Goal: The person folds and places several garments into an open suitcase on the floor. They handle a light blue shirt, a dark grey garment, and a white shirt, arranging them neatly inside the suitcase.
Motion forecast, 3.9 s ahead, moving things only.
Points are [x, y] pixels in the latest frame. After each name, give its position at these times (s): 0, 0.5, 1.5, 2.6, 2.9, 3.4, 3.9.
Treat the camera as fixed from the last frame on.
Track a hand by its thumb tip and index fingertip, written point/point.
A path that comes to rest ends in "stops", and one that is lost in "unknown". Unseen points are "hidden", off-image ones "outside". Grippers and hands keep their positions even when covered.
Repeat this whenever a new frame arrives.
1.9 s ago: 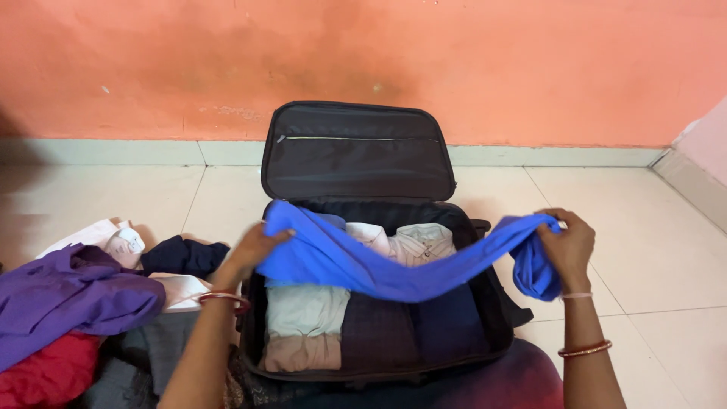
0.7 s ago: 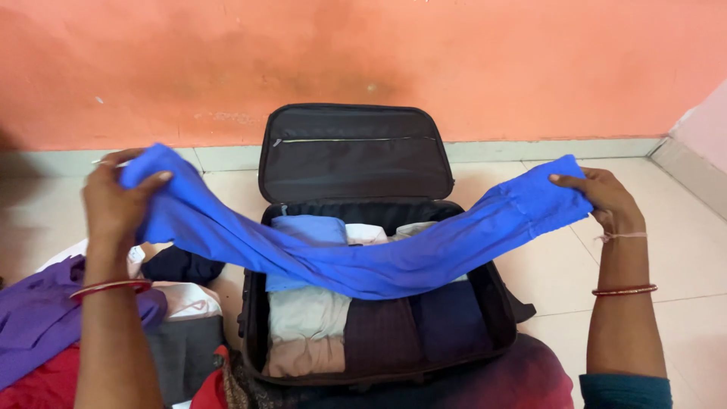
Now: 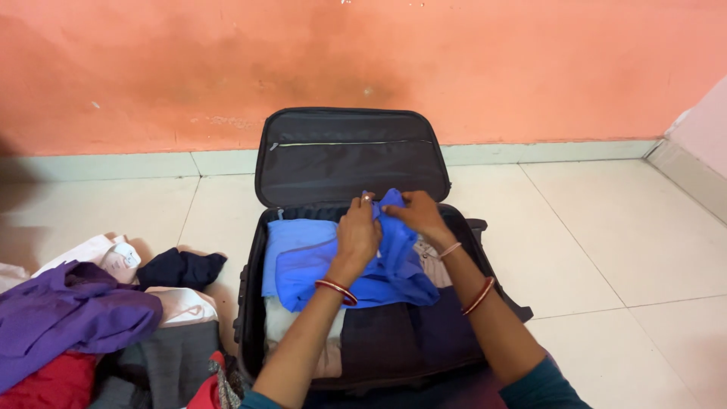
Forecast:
royal blue garment: [369, 273] [367, 271] [386, 227] [384, 273] [357, 277] stops
left hand: [373, 219]/[371, 193] [386, 203]/[367, 179] [268, 243]/[299, 257] [313, 259]/[304, 262] [303, 259]/[298, 266] [305, 251]/[283, 261] [332, 275]/[300, 278]
right hand: [386, 210]/[392, 208] [387, 198]/[383, 215] [497, 167]/[491, 167] [457, 231]/[464, 220] [369, 235]/[383, 207] [408, 254]/[409, 249] [413, 255]/[413, 250]

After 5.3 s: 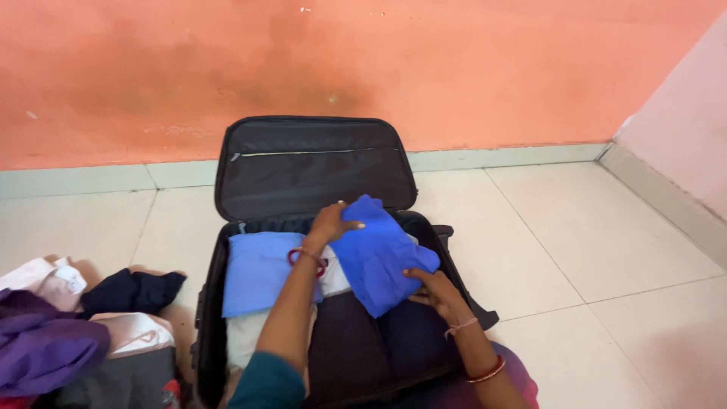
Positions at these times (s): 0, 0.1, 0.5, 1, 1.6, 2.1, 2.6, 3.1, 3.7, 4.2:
royal blue garment: [382, 256] [392, 256] [392, 260] [385, 259] [386, 261] [385, 268] [389, 276] stops
left hand: [363, 227]/[347, 208] [378, 228]/[365, 209] [374, 233]/[371, 221] [394, 288]/[385, 257] [398, 286]/[381, 256] [393, 286]/[378, 258] [413, 331]/[398, 288] [407, 339]/[394, 297] [355, 351]/[339, 309] [188, 354]/[183, 344]
right hand: [406, 274]/[406, 270] [414, 277]/[415, 276] [413, 279]/[421, 269] [388, 269]/[390, 246] [381, 258]/[379, 247] [383, 251]/[381, 240] [408, 291]/[406, 274] [406, 288]/[407, 272] [346, 313]/[339, 300] [209, 363]/[186, 337]

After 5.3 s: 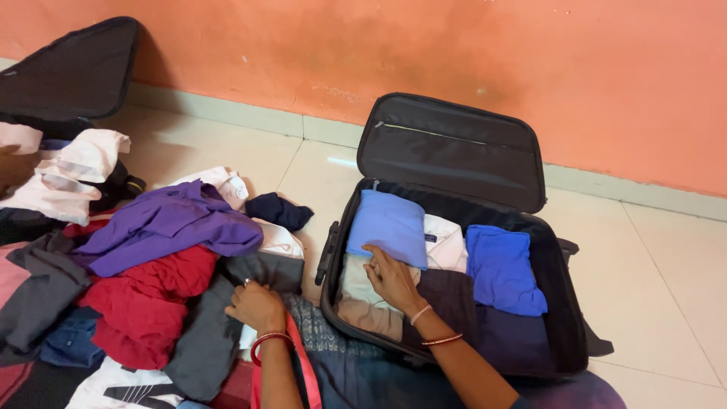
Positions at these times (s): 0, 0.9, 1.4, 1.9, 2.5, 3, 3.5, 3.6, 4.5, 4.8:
dark grey trousers: [231, 307] [383, 269] [463, 267] [476, 251] [454, 241] [439, 283] [436, 273] [441, 275] [444, 251] [434, 252]
left hand: [266, 285]/[255, 286] [496, 249]/[498, 225] [444, 271]/[437, 259] [435, 233]/[444, 233] [407, 216]/[403, 205] [404, 218]/[389, 200] [463, 293]/[463, 279] [454, 274]/[452, 269] [454, 237]/[449, 219] [432, 220]/[430, 209]
right hand: [366, 267]/[363, 248] [469, 249]/[465, 243] [524, 241]/[506, 247] [504, 241]/[482, 240] [546, 250]/[534, 230] [583, 249]/[554, 236] [563, 247]/[544, 242] [554, 244]/[539, 241] [526, 239]/[524, 237] [482, 243]/[491, 242]

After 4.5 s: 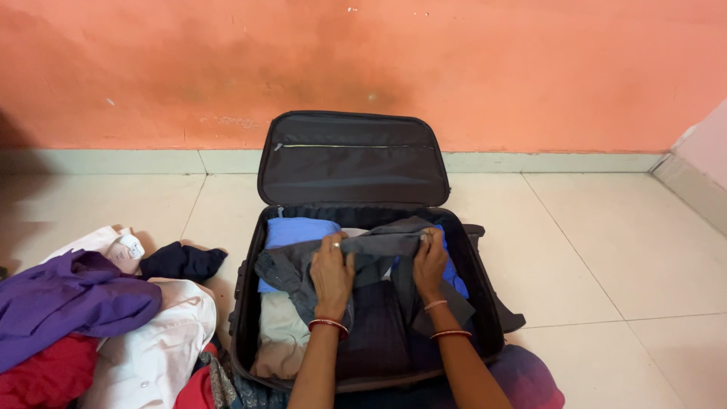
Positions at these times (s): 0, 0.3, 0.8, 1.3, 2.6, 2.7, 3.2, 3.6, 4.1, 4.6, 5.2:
dark grey trousers: [373, 259] [362, 263] [373, 259] [363, 256] [369, 256] [366, 257] [359, 262] [359, 255] [368, 246] [391, 251] [390, 266]
left hand: [353, 253]/[344, 237] [327, 242]/[323, 231] [349, 250]/[344, 244] [272, 243]/[269, 242] [288, 249]/[288, 239] [287, 248]/[288, 240] [350, 233]/[355, 223] [324, 223]/[326, 218] [339, 218]/[338, 197] [318, 216]/[310, 201] [332, 229]/[328, 216]
right hand: [424, 236]/[423, 234] [385, 251]/[395, 247] [427, 244]/[432, 231] [454, 235]/[464, 225] [461, 231]/[467, 227] [461, 232]/[459, 229] [367, 264]/[386, 230] [414, 240]/[413, 233] [408, 216]/[429, 188] [476, 197]/[471, 198] [378, 355]/[361, 317]

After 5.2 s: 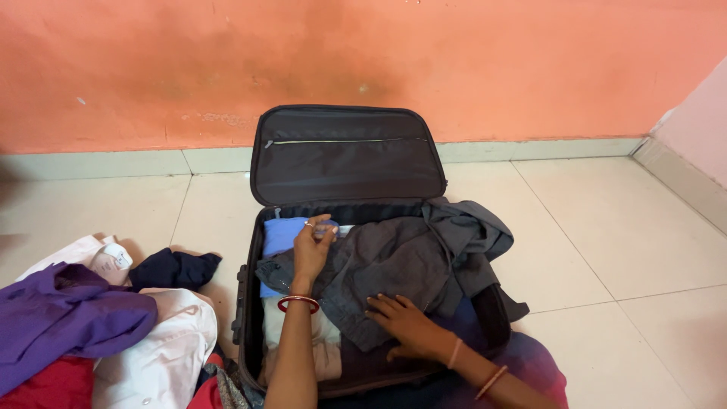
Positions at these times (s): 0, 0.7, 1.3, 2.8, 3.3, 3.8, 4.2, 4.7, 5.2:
dark grey trousers: [395, 264] [398, 234] [389, 225] [411, 256] [413, 255] [413, 256] [374, 235] [370, 241] [385, 248]
left hand: [334, 228]/[329, 215] [351, 251]/[344, 221] [282, 218]/[294, 213] [316, 219]/[324, 240] [315, 221]/[330, 240] [335, 238]/[330, 244] [240, 229]/[237, 220] [225, 231]/[236, 214] [266, 217]/[255, 206]
right hand: [388, 354]/[369, 316] [421, 152]/[408, 149] [442, 142]/[428, 144] [333, 264]/[332, 250] [350, 253]/[352, 238] [336, 266]/[340, 247] [367, 250]/[368, 234] [357, 259]/[357, 238] [327, 283]/[338, 257]

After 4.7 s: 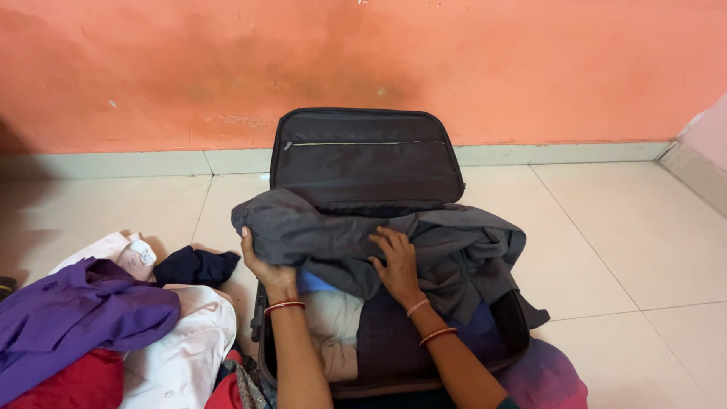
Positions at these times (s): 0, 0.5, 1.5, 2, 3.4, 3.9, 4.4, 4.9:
dark grey trousers: [386, 243] [401, 250] [389, 256] [390, 258] [404, 266] [418, 271] [425, 276] [394, 266]
left hand: [245, 232]/[256, 215] [284, 218]/[274, 207] [239, 228]/[239, 221] [235, 232]/[237, 225] [277, 245]/[282, 235] [330, 289]/[323, 266] [385, 265]/[362, 208] [317, 246]/[311, 239]
right hand: [373, 261]/[374, 240] [343, 284]/[355, 258] [346, 287]/[354, 266] [353, 262]/[349, 252] [446, 231]/[442, 223] [468, 221]/[462, 215] [383, 241]/[385, 233] [430, 230]/[426, 225]

